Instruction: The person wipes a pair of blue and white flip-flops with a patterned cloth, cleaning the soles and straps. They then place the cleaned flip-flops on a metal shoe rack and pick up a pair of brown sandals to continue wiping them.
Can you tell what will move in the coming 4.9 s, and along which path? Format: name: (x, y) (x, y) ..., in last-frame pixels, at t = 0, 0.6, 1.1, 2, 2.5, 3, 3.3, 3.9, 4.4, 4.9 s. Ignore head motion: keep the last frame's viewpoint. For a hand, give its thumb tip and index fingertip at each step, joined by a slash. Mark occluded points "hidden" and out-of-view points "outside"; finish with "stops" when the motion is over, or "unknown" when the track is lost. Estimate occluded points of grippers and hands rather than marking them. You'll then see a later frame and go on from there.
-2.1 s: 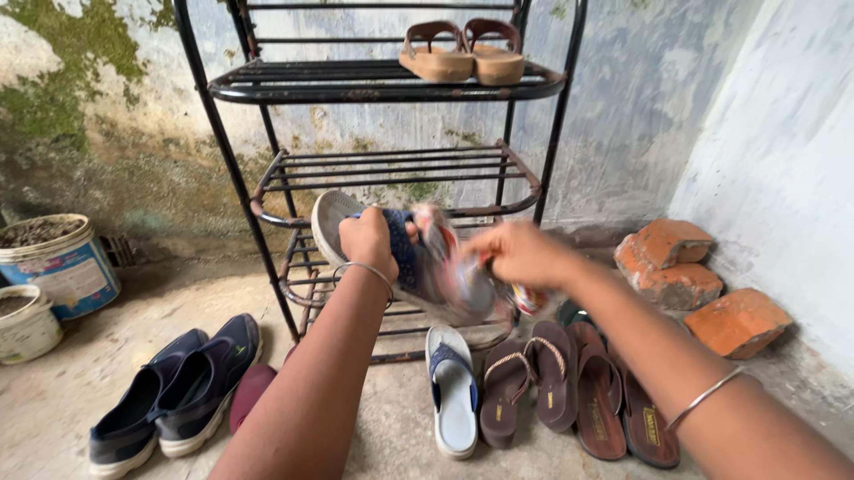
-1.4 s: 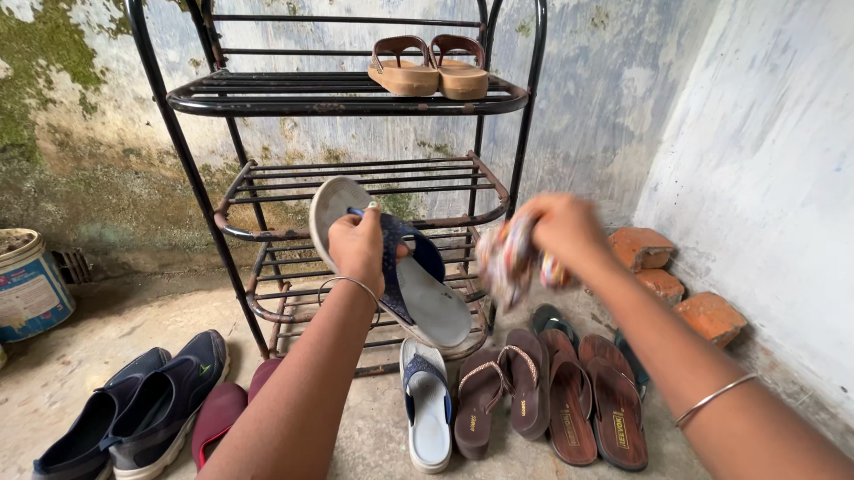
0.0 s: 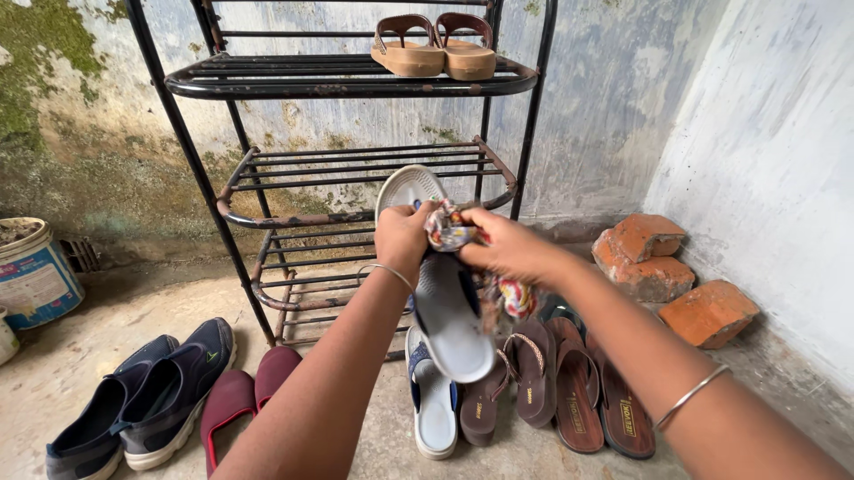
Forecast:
blue and white flip-flop: (438, 277) (460, 254) (468, 213) (426, 239) (424, 237) (395, 230) (409, 241) (387, 223) (361, 200) (399, 201)
colorful patterned cloth: (470, 253) (502, 252) (478, 213) (518, 188) (506, 205) (491, 202) (565, 118) (466, 277) (424, 258) (500, 132)
left hand: (433, 201)/(428, 219) (438, 201)/(415, 190) (437, 181)/(466, 192) (425, 201)/(422, 207) (430, 199)/(442, 208) (434, 208)/(425, 206) (416, 195)/(412, 202) (353, 182)/(374, 186) (320, 173)/(344, 174) (387, 175)/(404, 185)
right hand: (460, 252)/(449, 218) (475, 216)/(492, 215) (455, 213)/(476, 197) (559, 179)/(555, 140) (549, 192)/(522, 175) (531, 176)/(498, 165) (542, 153)/(537, 128) (482, 259)/(436, 248) (469, 270)/(423, 265) (501, 167)/(492, 131)

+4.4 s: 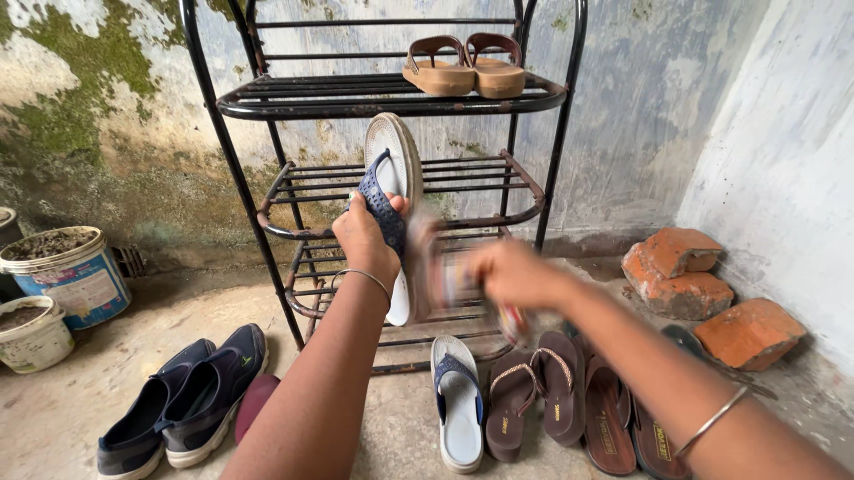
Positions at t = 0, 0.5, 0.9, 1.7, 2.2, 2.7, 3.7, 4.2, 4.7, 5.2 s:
blue and white flip-flop: (394, 217) (430, 218) (424, 217) (418, 204) (442, 214) (443, 234) (418, 219) (439, 232) (436, 248) (420, 232)
colorful patterned cloth: (454, 273) (528, 154) (631, 131) (510, 237) (481, 248) (471, 277) (485, 251) (490, 239) (486, 245) (483, 242)
left hand: (356, 192)/(378, 192) (419, 193)/(434, 203) (464, 234)/(450, 226) (439, 270)/(461, 250) (455, 272)/(477, 247) (464, 286)/(463, 272) (455, 226)/(451, 203) (444, 213)/(448, 210) (431, 208)/(437, 219) (397, 198)/(415, 196)
right hand: (498, 286)/(453, 280) (529, 187)/(521, 153) (645, 156)/(655, 121) (534, 215)/(509, 209) (525, 217)/(485, 215) (499, 229)/(466, 228) (518, 229)/(485, 231) (528, 221)/(495, 205) (518, 250)/(475, 235) (515, 251)/(479, 231)

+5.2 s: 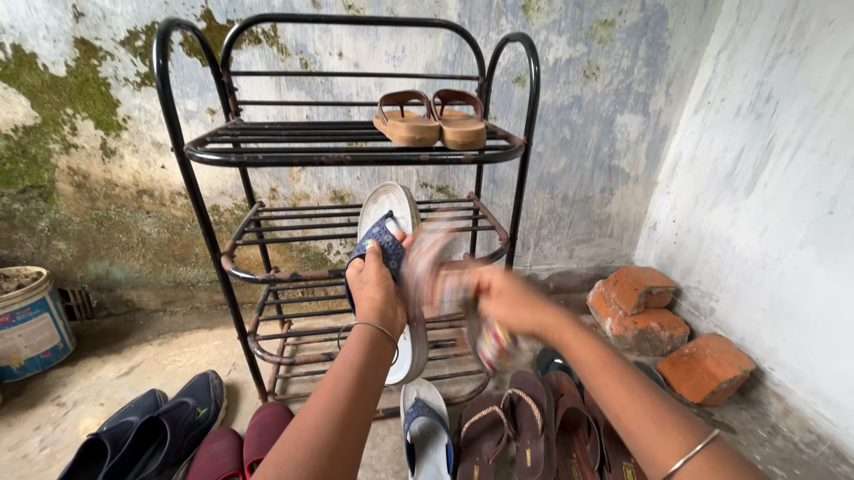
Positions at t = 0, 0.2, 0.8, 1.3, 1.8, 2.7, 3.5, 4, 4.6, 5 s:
blue and white flip-flop: (392, 277) (405, 280) (466, 321) (483, 318) (480, 319) (462, 327) (425, 305) (433, 310) (422, 302) (352, 283)
colorful patterned cloth: (454, 287) (477, 305) (515, 259) (525, 267) (499, 267) (653, 159) (516, 309) (502, 328) (534, 215) (446, 298)
left hand: (370, 244)/(388, 243) (376, 245)/(402, 245) (450, 263)/(468, 286) (483, 282)/(436, 273) (493, 333)/(474, 280) (460, 324)/(454, 299) (418, 286)/(410, 273) (430, 293)/(421, 279) (416, 278)/(407, 266) (342, 262)/(327, 264)
right hand: (484, 296)/(450, 276) (514, 279)/(491, 275) (501, 258)/(535, 234) (516, 263)/(548, 249) (479, 267)/(509, 243) (596, 206)/(620, 176) (536, 279)/(518, 275) (528, 309)/(506, 304) (570, 232)/(579, 194) (488, 282)/(457, 271)

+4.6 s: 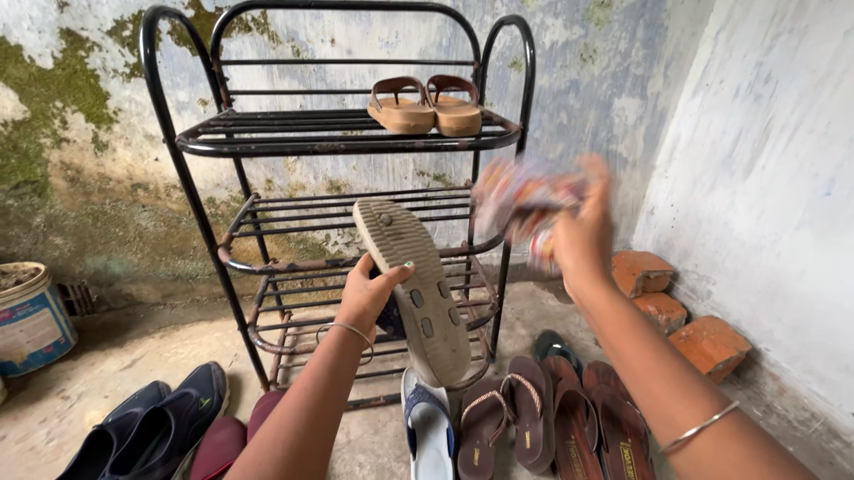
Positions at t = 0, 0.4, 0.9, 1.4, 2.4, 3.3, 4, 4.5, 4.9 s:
blue and white flip-flop: (416, 291) (345, 273) (306, 265) (363, 265) (451, 298) (431, 290) (337, 260) (367, 261) (405, 280)
colorful patterned cloth: (527, 200) (440, 286) (430, 307) (485, 328) (484, 308) (606, 174) (463, 307) (474, 332) (579, 179)
left hand: (409, 267)/(400, 255) (334, 252)/(320, 255) (288, 249)/(263, 276) (350, 246)/(334, 247) (444, 287)/(423, 251) (415, 258)/(412, 254) (313, 245)/(296, 269) (361, 241)/(336, 249) (403, 258)/(375, 250)
right hand: (564, 217)/(573, 178) (482, 269)/(450, 259) (455, 279)/(428, 283) (508, 295)/(467, 293) (516, 285)/(480, 276) (577, 198)/(582, 176) (479, 286)/(448, 287) (486, 313)/(454, 323) (550, 197)/(555, 166)

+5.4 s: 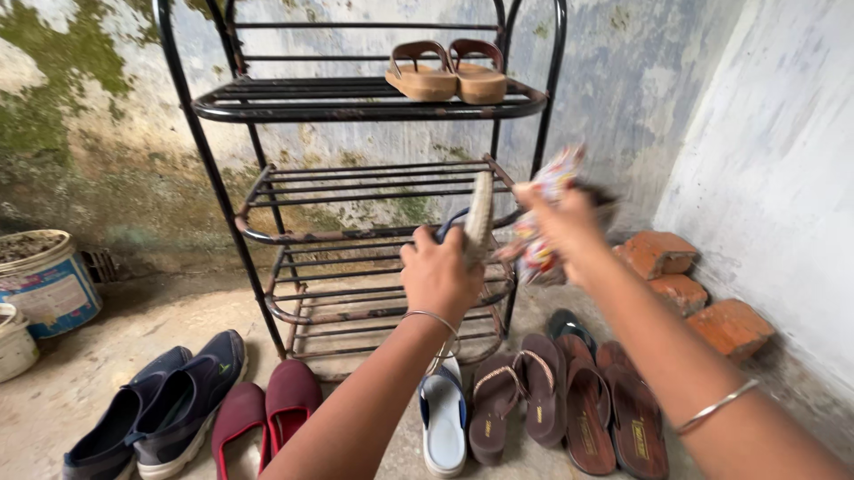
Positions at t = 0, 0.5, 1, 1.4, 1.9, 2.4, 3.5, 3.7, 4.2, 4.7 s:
blue and white flip-flop: (470, 253) (524, 272) (479, 332) (444, 307) (429, 319) (422, 371) (365, 424) (364, 419) (364, 407) (364, 407)
blue and white flip-flop: (443, 411) (443, 411) (443, 411) (443, 411) (443, 411) (443, 411) (443, 411) (443, 411) (439, 354) (447, 363)
colorful patterned cloth: (550, 213) (569, 201) (543, 261) (480, 276) (492, 322) (486, 388) (404, 439) (418, 393) (444, 334) (455, 353)
left hand: (477, 271)/(461, 243) (532, 242)/(494, 209) (494, 260)/(484, 284) (424, 248)/(427, 259) (410, 267)/(406, 277) (416, 316)/(418, 325) (356, 399)/(352, 382) (379, 364)/(375, 356) (436, 358)/(414, 353) (429, 383)/(415, 372)
right hand: (523, 191)/(529, 203) (549, 203)/(577, 189) (535, 248)/(530, 224) (513, 263)/(483, 246) (505, 300)/(477, 296) (446, 379)/(449, 343) (383, 400)/(397, 401) (400, 354)/(417, 358) (456, 343)/(457, 299) (452, 381)/(449, 352)

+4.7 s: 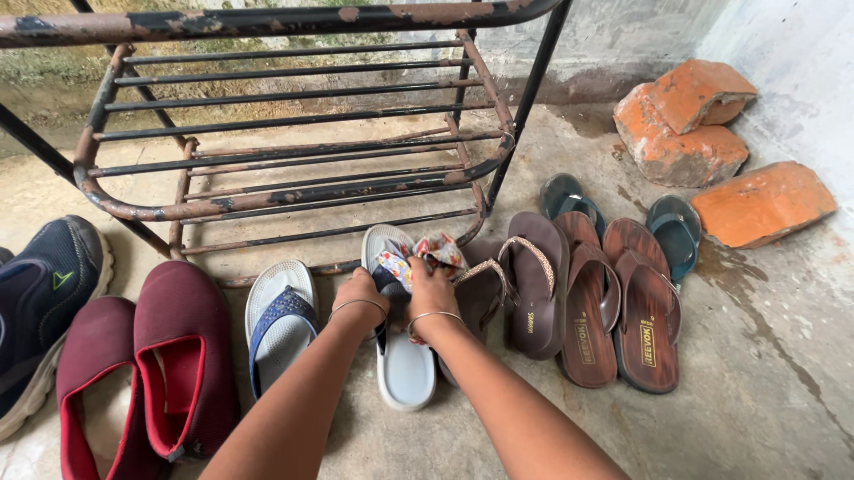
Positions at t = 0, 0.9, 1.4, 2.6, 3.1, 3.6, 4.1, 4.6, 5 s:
colorful patterned cloth: (420, 260) (546, 163) (436, 40) hidden hidden hidden hidden hidden hidden
left hand: (384, 299)/(364, 283) (370, 221)/(365, 178) outside/(519, 48) (311, 87)/(307, 52) (257, 39)/(254, 90) (276, 81)/(242, 73) (230, 69)/(237, 88) (105, 40)/(147, 66) outside/(48, 30)
right hand: (416, 298)/(412, 258) (566, 179)/(596, 121) (445, 162)/outside unknown

